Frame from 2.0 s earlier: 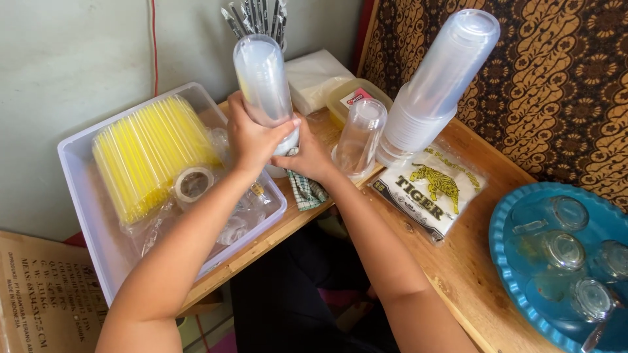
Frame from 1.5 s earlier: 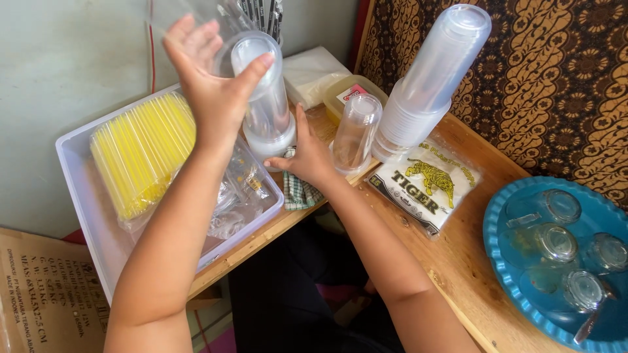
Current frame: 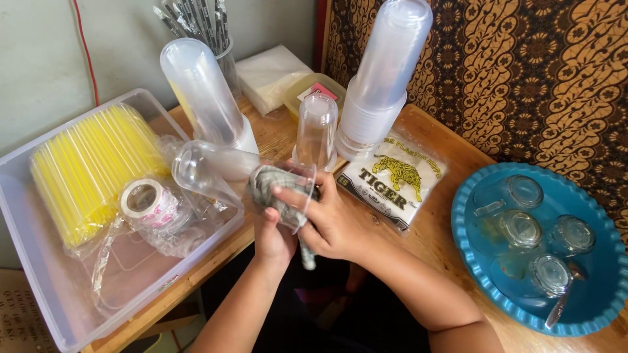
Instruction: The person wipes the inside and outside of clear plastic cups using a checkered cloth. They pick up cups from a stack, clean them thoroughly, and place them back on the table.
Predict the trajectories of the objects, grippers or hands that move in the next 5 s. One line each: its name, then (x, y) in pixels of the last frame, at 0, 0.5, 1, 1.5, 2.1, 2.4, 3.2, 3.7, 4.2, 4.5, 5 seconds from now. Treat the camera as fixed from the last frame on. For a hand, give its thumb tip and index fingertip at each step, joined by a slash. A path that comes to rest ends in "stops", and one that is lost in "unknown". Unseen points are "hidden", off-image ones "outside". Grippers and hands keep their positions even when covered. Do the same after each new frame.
clear plastic cup: (245, 178) (269, 168) (280, 184) (275, 171) (275, 165) (273, 166) (285, 169) (278, 176) (288, 179) (282, 184) (282, 190)
checkered cloth: (283, 198) (275, 187) (272, 185) (284, 192) (272, 177) (278, 181) (278, 177) (281, 182) (277, 179) (279, 187) (270, 191)
left hand: (271, 204)/(265, 165) (274, 200)/(281, 155) (298, 220)/(294, 172) (278, 205)/(282, 173) (287, 203)/(290, 162) (275, 190)/(280, 161) (285, 195)/(279, 163) (273, 186)/(278, 160) (290, 196)/(278, 164) (267, 186)/(278, 160) (275, 192)/(284, 160)
right hand: (298, 220)/(277, 188) (290, 217)/(271, 193) (277, 227)/(269, 194) (294, 226)/(289, 170) (277, 209)/(273, 175) (276, 216)/(283, 169) (279, 213)/(288, 166) (286, 217)/(288, 172) (286, 206)/(280, 173) (291, 219)/(288, 172) (278, 224)/(278, 177)

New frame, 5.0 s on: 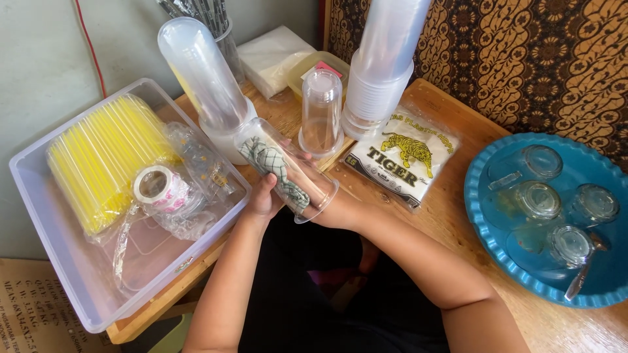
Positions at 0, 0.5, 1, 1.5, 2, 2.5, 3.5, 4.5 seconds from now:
clear plastic cup: (286, 170) (286, 170) (289, 168) (291, 167) (294, 160) (299, 164) (299, 160) (292, 143)
checkered cloth: (274, 171) (274, 172) (275, 164) (276, 155) (289, 149) (258, 135) (255, 129) (259, 142)
left hand: (278, 171)/(286, 140) (277, 169)/(292, 149) (284, 170)/(298, 148) (287, 169)/(294, 145) (295, 179)/(295, 150) (312, 182)/(302, 153) (304, 173)/(290, 145) (291, 168)/(294, 149)
right hand: (283, 202)/(279, 154) (278, 197)/(269, 160) (282, 189)/(271, 163) (282, 184)/(271, 164) (296, 179)/(286, 149) (286, 185)/(280, 152) (296, 189)/(289, 171) (293, 207)/(286, 162)

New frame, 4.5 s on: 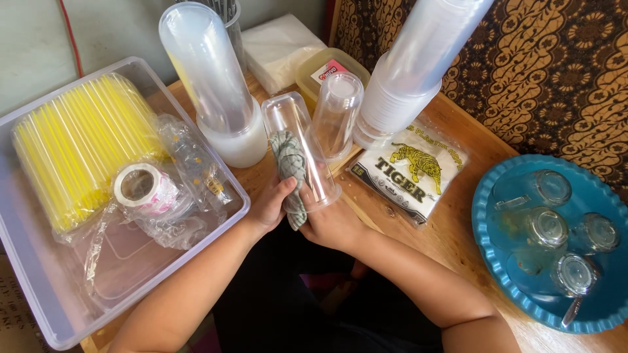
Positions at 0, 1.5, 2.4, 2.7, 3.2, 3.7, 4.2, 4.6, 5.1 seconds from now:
clear plastic cup: (299, 150) (305, 180) (345, 32) (336, 41) (340, 91) (339, 108) (337, 118) (338, 120) (336, 124)
checkered cloth: (290, 172) (301, 184) (268, 190) stops
left hand: (298, 179)/(299, 155) (331, 219)/(296, 146) (376, 76)/(321, 20) (365, 87)/(310, 38) (362, 126)/(317, 83) (358, 144)/(317, 104) (355, 152)/(317, 112) (355, 153)/(318, 112) (355, 152)/(306, 105)
right hand: (298, 221)/(295, 173) (308, 196)/(301, 165) (308, 208)/(289, 196) (307, 213)/(288, 197) (302, 221)/(286, 206) (302, 220)/(284, 207) (301, 221)/(284, 209) stops

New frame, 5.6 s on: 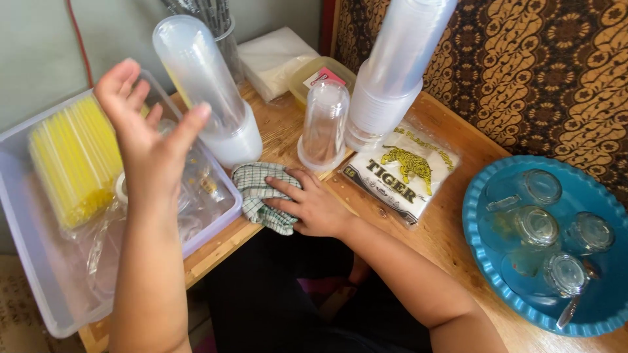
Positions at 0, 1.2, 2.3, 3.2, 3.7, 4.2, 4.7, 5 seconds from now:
clear plastic cup: (199, 76) (212, 74) (204, 74) (56, 60) (211, 171) (248, 172) (251, 171) (256, 164)
checkered cloth: (265, 196) (265, 196) (265, 196) (244, 186) (272, 199) (305, 164) (304, 175) (309, 173)
left hand: (210, 112)/(133, 68) (246, 116)/(202, 84) (244, 105)/(189, 83) (176, 99)/(85, 49) (268, 211)/(202, 139) (306, 196)/(250, 141) (293, 199)/(255, 145) (296, 189)/(259, 141)
right hand: (295, 221)/(266, 201) (215, 154)/(249, 93) (221, 159)/(242, 112) (249, 197)/(251, 160) (298, 223)/(282, 188) (312, 199)/(314, 165) (317, 205)/(322, 160) (328, 193)/(320, 158)

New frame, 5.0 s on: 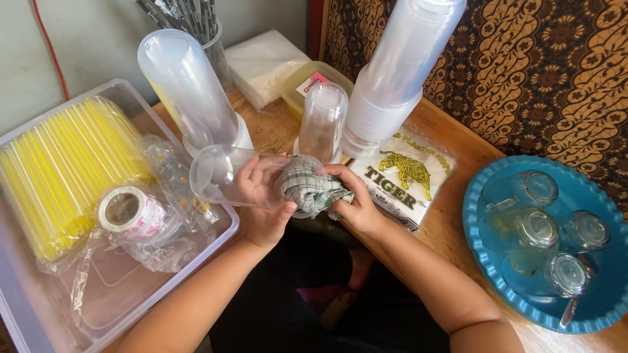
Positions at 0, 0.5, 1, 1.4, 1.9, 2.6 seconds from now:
clear plastic cup: (255, 179) (263, 177) (272, 170) (265, 178) (280, 176) (289, 183)
checkered cloth: (312, 187) (296, 194) (290, 197) (284, 191) (295, 202) (292, 202)
left hand: (300, 205)/(257, 155) (297, 209)/(267, 160) (289, 202)/(269, 154) (283, 209)/(262, 157) (275, 199)/(277, 155) (304, 207)/(289, 163)
right hand: (331, 204)/(320, 167) (311, 227)/(300, 203) (301, 231)/(303, 177) (301, 236)/(288, 204) (304, 248)/(303, 173) (291, 249)/(295, 192)

